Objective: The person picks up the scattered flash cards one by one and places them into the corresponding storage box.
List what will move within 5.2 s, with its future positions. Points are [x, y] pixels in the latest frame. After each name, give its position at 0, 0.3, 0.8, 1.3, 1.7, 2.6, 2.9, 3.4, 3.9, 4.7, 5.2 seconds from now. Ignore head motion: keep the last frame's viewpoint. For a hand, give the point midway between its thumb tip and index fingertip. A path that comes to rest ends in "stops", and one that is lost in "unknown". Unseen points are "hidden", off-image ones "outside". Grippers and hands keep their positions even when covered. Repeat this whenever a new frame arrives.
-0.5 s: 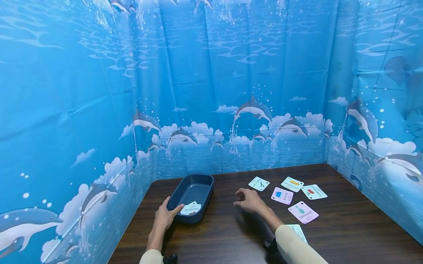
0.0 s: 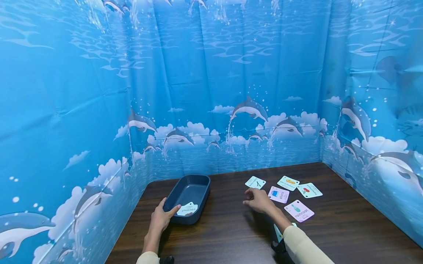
pink raincoat flash card: [299, 210] [299, 210] [299, 210] [299, 210] [299, 210] [298, 211] [298, 211] [298, 211] [294, 210] [282, 204] [276, 202]
right hand: [239, 199] [246, 199] [257, 200] [269, 200] [280, 202] [293, 206] [294, 206] [294, 206] [292, 202] [283, 196] [277, 194]

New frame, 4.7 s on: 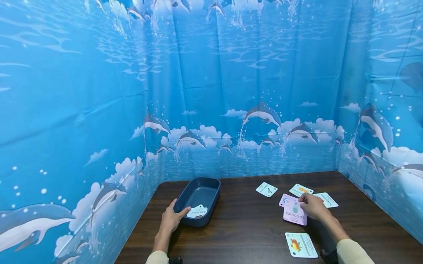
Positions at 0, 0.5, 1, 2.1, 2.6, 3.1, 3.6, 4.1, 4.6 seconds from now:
pink raincoat flash card: [295, 212] [289, 209] [283, 210] [274, 209] [269, 210] [266, 211] [263, 212] [256, 211] [249, 212]
right hand: [296, 203] [290, 201] [284, 201] [272, 200] [269, 201] [266, 203] [262, 204] [255, 202] [249, 203]

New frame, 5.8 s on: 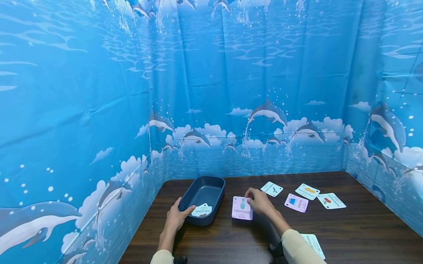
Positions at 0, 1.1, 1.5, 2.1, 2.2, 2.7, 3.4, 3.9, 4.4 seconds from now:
pink raincoat flash card: [242, 208] [234, 204] [230, 203] [226, 202] [225, 202] [222, 201] [213, 204] [211, 203] [207, 202]
right hand: [242, 199] [233, 195] [230, 194] [225, 193] [224, 192] [221, 192] [213, 195] [211, 195] [208, 194]

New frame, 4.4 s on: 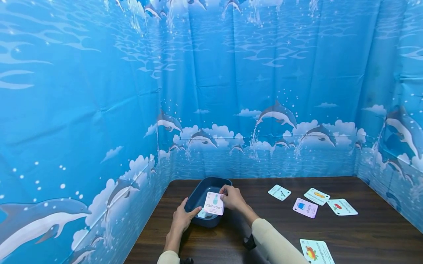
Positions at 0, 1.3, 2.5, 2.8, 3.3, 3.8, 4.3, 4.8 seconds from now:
right hand: [215, 195] [212, 192] [214, 198] [214, 199] [215, 200] [218, 199] [225, 199] [244, 200]

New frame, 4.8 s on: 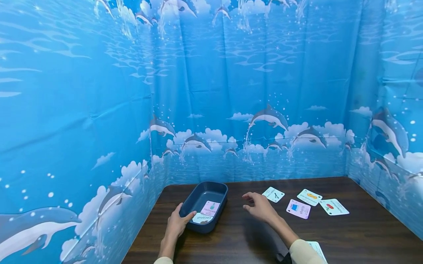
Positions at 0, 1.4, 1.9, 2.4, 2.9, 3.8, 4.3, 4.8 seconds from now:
right hand: [238, 203] [276, 217] [291, 228] [299, 239] [302, 249] [303, 249] [301, 246] [298, 243]

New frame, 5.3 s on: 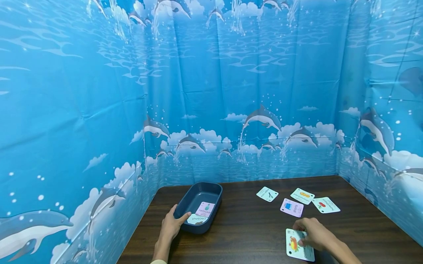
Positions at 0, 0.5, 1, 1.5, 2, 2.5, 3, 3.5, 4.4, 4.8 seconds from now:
green flash card with orange animal picture: [300, 245] [295, 243] [289, 239] [280, 231] [270, 225] [259, 219] [246, 213] [230, 208] [221, 205] [217, 205]
right hand: [291, 238] [287, 235] [282, 230] [274, 222] [266, 216] [255, 211] [242, 206] [227, 202] [218, 199] [215, 198]

